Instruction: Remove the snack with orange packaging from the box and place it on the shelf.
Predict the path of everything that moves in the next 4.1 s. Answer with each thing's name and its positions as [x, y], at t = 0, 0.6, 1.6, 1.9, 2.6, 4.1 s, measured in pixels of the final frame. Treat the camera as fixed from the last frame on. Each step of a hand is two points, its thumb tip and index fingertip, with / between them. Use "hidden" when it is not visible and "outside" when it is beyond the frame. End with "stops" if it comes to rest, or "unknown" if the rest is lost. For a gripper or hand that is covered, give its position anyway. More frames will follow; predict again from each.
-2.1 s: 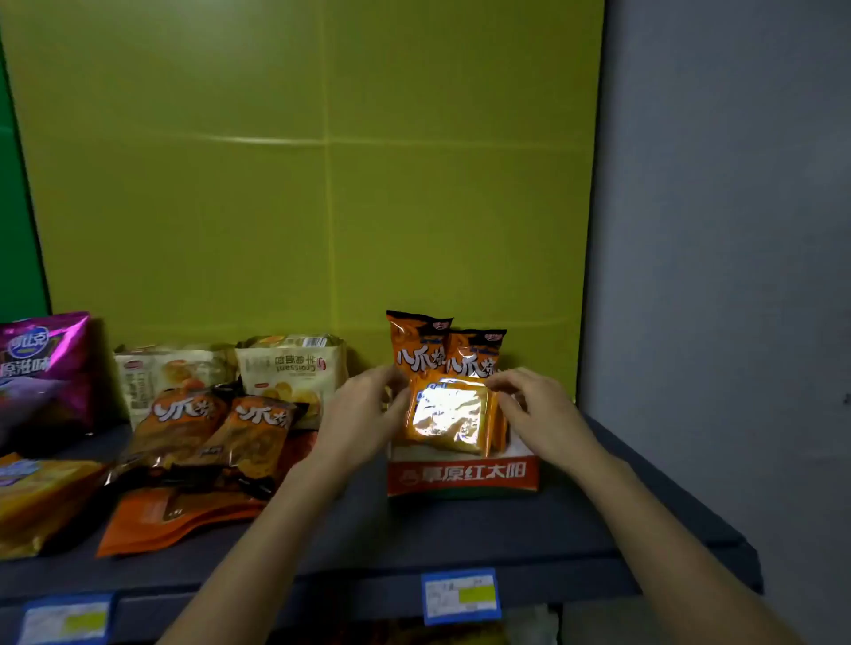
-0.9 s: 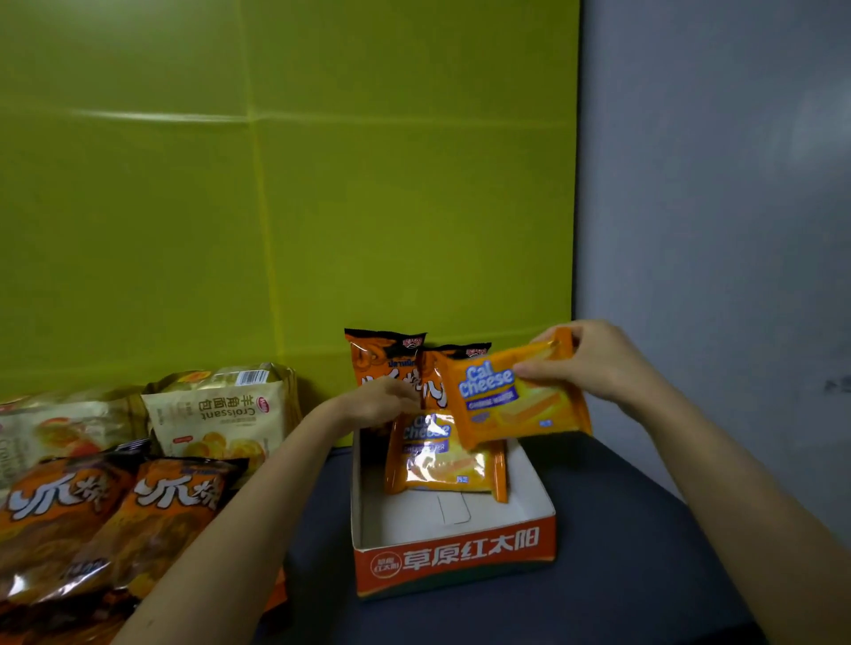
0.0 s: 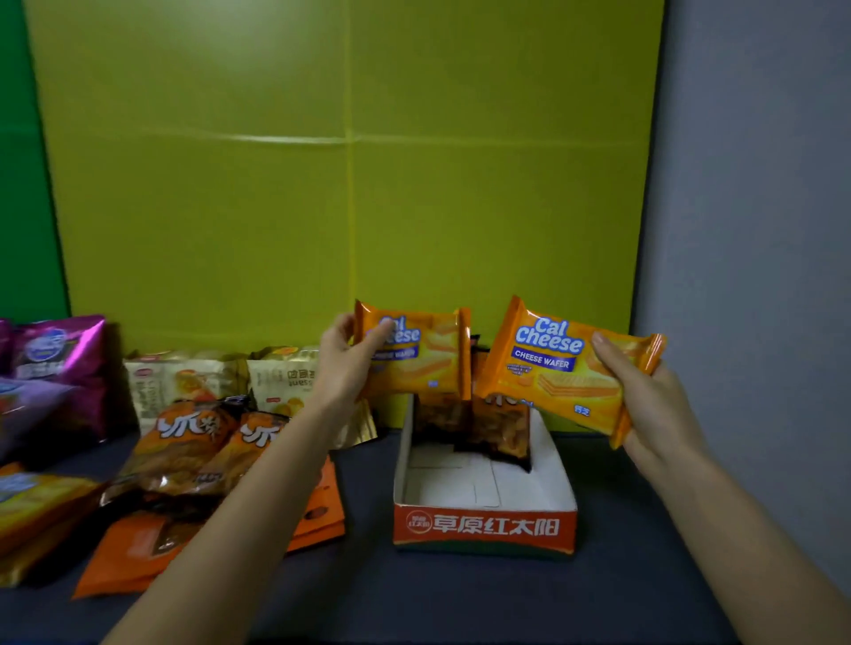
orange Cal Cheese wafer pack: [569, 370] [164, 417] outside outside outside outside
orange Cal Cheese wafer pack: [412, 352] outside outside outside outside outside
left hand: [392, 320]/[386, 323] outside outside outside outside outside
right hand: [591, 333]/[586, 333] [223, 363]/[221, 364] outside outside outside outside

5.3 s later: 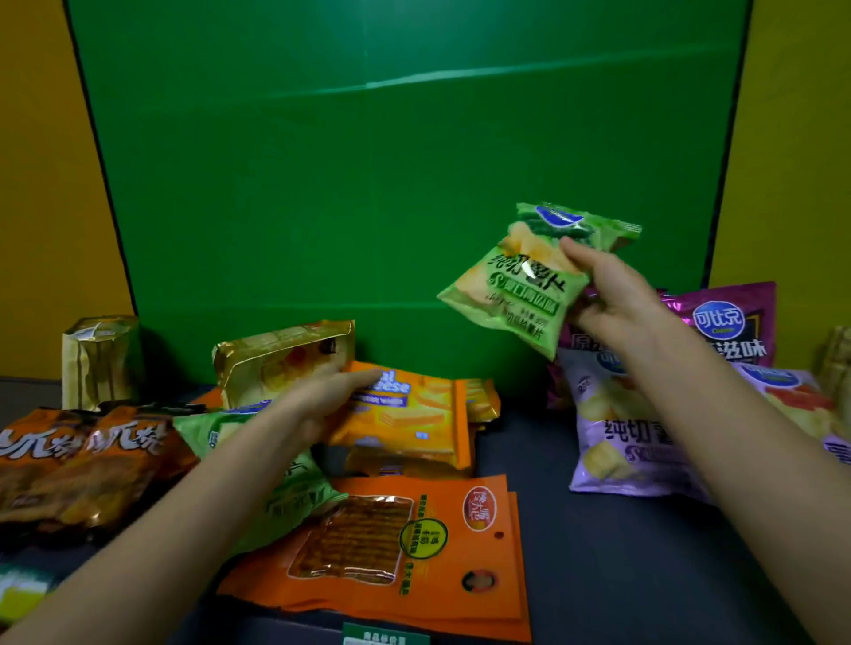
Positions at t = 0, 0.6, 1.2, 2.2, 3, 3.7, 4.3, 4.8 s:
orange Cal Cheese wafer pack: [396, 412] [426, 435] [410, 432] stops
green potato chip bag: [535, 277] [539, 314] [450, 370] [786, 330] outside [840, 489] outside outside
green potato chip bag: [266, 479] [266, 479] [261, 485] [523, 352] [721, 514] [720, 491] [701, 502] [681, 503]
left hand: [386, 375]/[381, 379] [409, 404]/[377, 399] [289, 474]/[252, 458] [561, 388]/[473, 324] [738, 512]/[625, 448] [741, 505]/[614, 420] [684, 479]/[601, 429] outside
right hand: [549, 242]/[545, 243] [564, 276]/[555, 282] [455, 327]/[453, 333] [835, 278]/[839, 289] outside outside outside outside

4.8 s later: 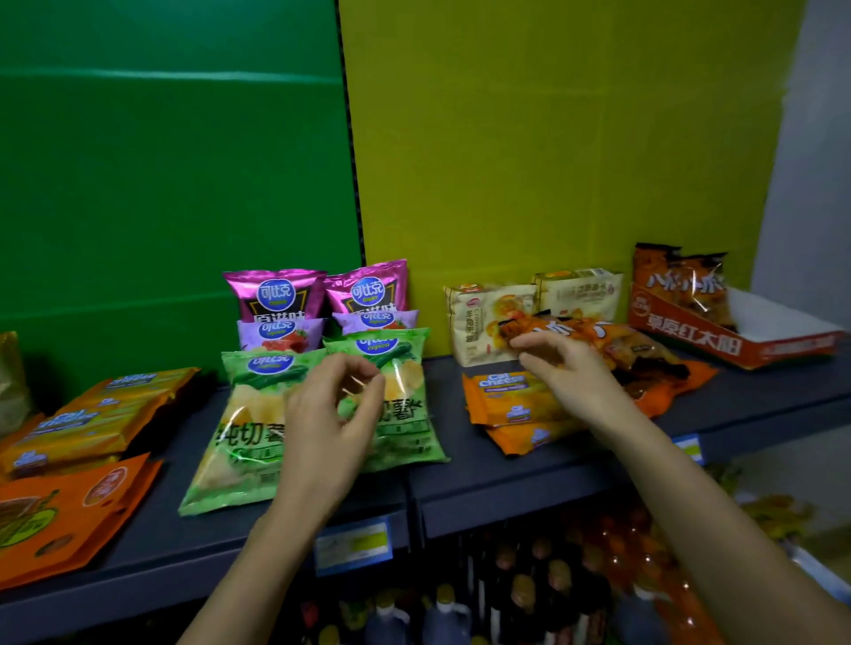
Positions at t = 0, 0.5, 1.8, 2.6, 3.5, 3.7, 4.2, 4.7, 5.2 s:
orange Cal Cheese wafer pack: [516, 396] [521, 395] [641, 332] [635, 308] [165, 411] [111, 401] [123, 321] [111, 327] [140, 370]
orange Cal Cheese wafer pack: [535, 434] [552, 429] [544, 412] [501, 344] outside outside outside [21, 419] [40, 425]
left hand: [387, 378]/[381, 383] [519, 407]/[464, 394] [545, 409]/[471, 389] [471, 352]/[450, 340] outside outside outside [28, 404]/[21, 410] [32, 404]/[16, 400]
right hand: [518, 352]/[507, 342] [545, 377]/[569, 369] [662, 332]/[648, 315] [676, 305]/[619, 292] [167, 409]/[186, 385] [110, 392]/[144, 374] [117, 315]/[158, 310] [119, 321]/[126, 325] [138, 354]/[196, 351]

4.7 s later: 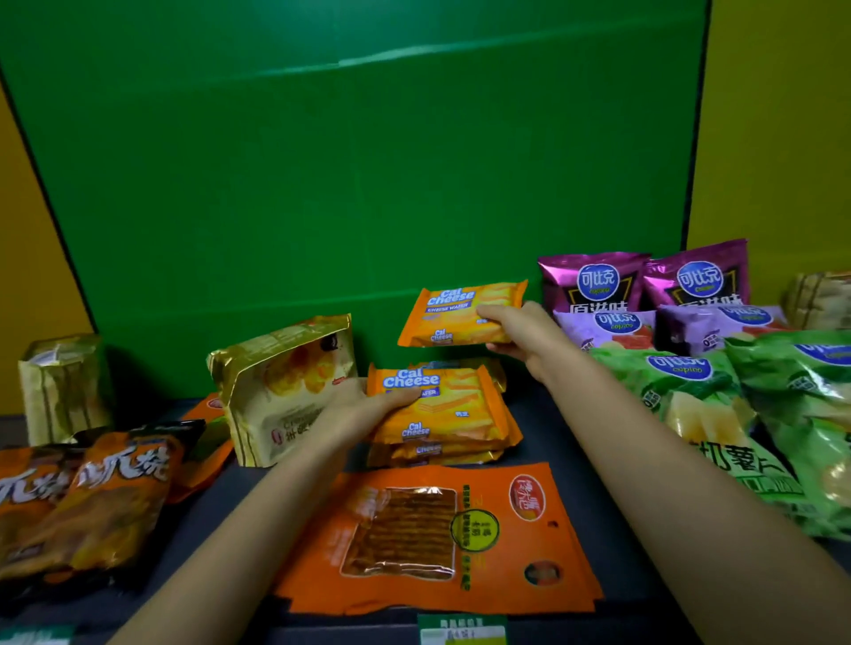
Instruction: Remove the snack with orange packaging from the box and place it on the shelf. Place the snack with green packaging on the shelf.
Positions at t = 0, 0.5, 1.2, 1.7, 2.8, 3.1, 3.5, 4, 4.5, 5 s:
orange Cal Cheese wafer pack: [463, 314] [450, 357] [436, 363] stops
flat orange spicy strip packet: [432, 536] [432, 536] [432, 536] [433, 533] [543, 538] [595, 567] [515, 503] [186, 372] [180, 323] [148, 318]
flat orange spicy strip packet: [566, 529] [566, 529] [566, 529] hidden [381, 551] [370, 579] [101, 587] [36, 363] [183, 359] [206, 405]
left hand: [422, 389]/[406, 393] [423, 389]/[384, 381] [344, 390]/[345, 411] [364, 461]/[372, 454] [365, 502]/[373, 494] [294, 561]/[321, 502] outside outside [129, 368]/[121, 363] [156, 420]/[130, 422]
right hand: [475, 307]/[481, 312] [461, 342]/[497, 341] [488, 406]/[503, 407] [487, 566]/[568, 591] [626, 510]/[629, 507] [666, 471]/[668, 443] [585, 369]/[583, 356] [287, 276]/[308, 277] [281, 250]/[288, 240] [241, 251]/[259, 248]

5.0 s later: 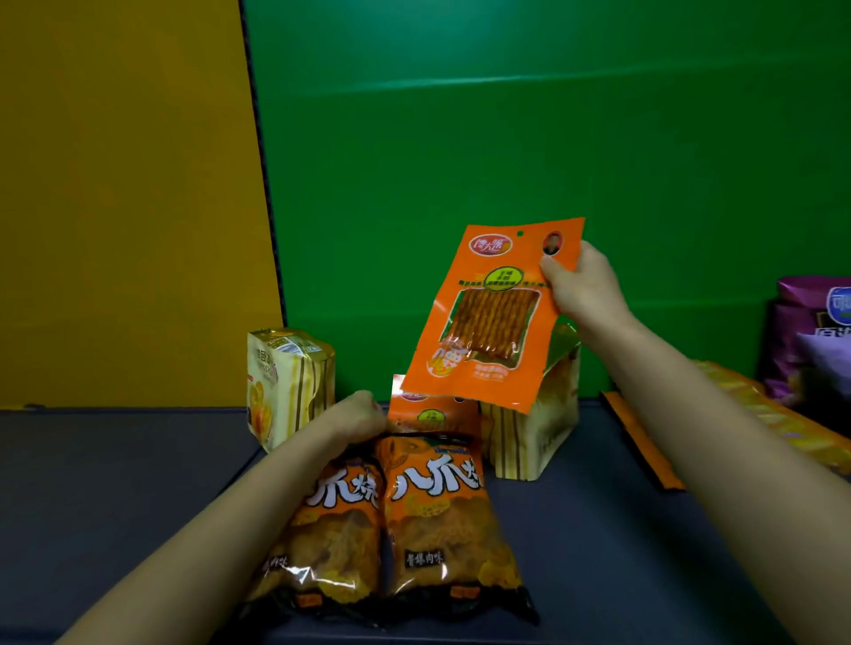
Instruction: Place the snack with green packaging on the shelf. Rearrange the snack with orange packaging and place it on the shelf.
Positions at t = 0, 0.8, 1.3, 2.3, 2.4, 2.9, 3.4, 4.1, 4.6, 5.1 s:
flat orange spicy strip packet: [496, 315] [411, 377] [404, 434] [404, 434] [404, 434] [404, 434] hidden hidden hidden hidden
flat orange spicy strip packet: [433, 411] [446, 466] [446, 466] [446, 466] [446, 466] [446, 466] hidden hidden hidden hidden
orange and black octopus snack bag: [326, 532] [326, 532] [299, 546] [294, 472] [365, 459] outside hidden outside outside outside
orange and black octopus snack bag: [447, 523] [447, 523] [447, 523] [584, 482] [703, 479] hidden hidden hidden outside outside
left hand: [401, 423]/[389, 424] [333, 434]/[326, 423] [313, 506]/[281, 472] [341, 480]/[309, 406] [408, 452]/[369, 376] outside unknown
right hand: [535, 253]/[535, 251] [445, 323]/[448, 314] [416, 359]/[444, 348] [546, 485]/[590, 424] [659, 483]/[702, 418] unknown

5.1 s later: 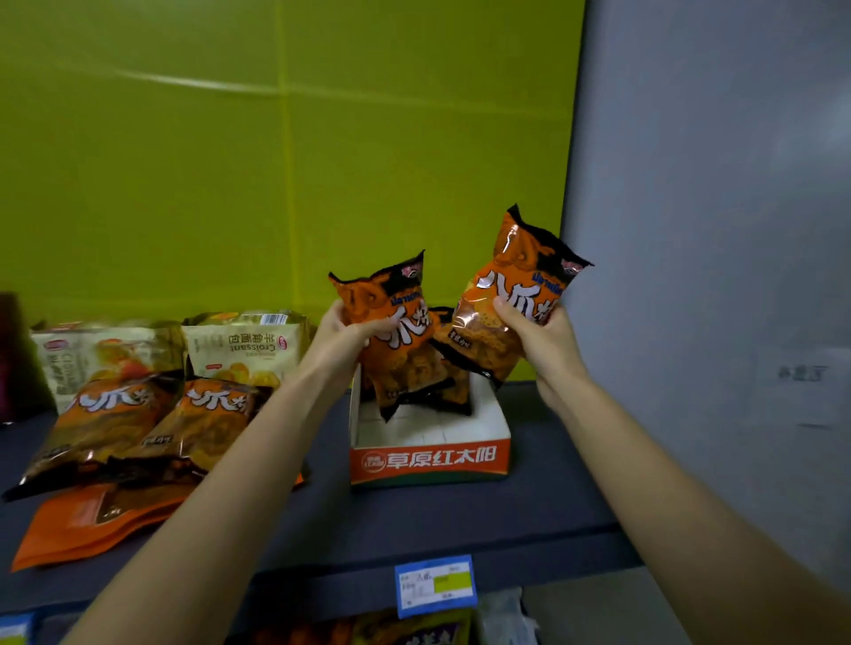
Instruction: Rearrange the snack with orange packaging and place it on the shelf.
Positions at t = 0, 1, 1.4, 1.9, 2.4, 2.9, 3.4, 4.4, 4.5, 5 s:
orange and black octopus snack bag: [395, 332] [387, 360] [372, 368] stops
orange and black octopus snack bag: [509, 298] [446, 362] [444, 362] [431, 369] stops
orange and black octopus snack bag: [96, 430] [96, 430] [96, 430] [96, 430] [96, 424] [111, 339] [354, 309] [395, 376] [393, 376] [387, 379]
orange and black octopus snack bag: [199, 426] [199, 426] [199, 426] [199, 426] [204, 427] [244, 360] [484, 299] [466, 361] [462, 367] [448, 378]
left hand: [400, 318]/[381, 296] [390, 347]/[370, 329] [352, 340]/[332, 321] [120, 393]/[72, 408] [132, 422]/[115, 426] [132, 362]/[110, 324] [372, 328]/[335, 295] [407, 391]/[366, 355] [405, 392]/[362, 347] [399, 395]/[370, 342]
right hand: [493, 299]/[516, 287] [434, 357]/[471, 332] [432, 344]/[483, 313] [236, 367]/[263, 376] [136, 426]/[253, 401] [205, 374]/[253, 359] [447, 323]/[485, 293] [453, 372]/[483, 340] [449, 382]/[484, 341] [439, 397]/[483, 326]

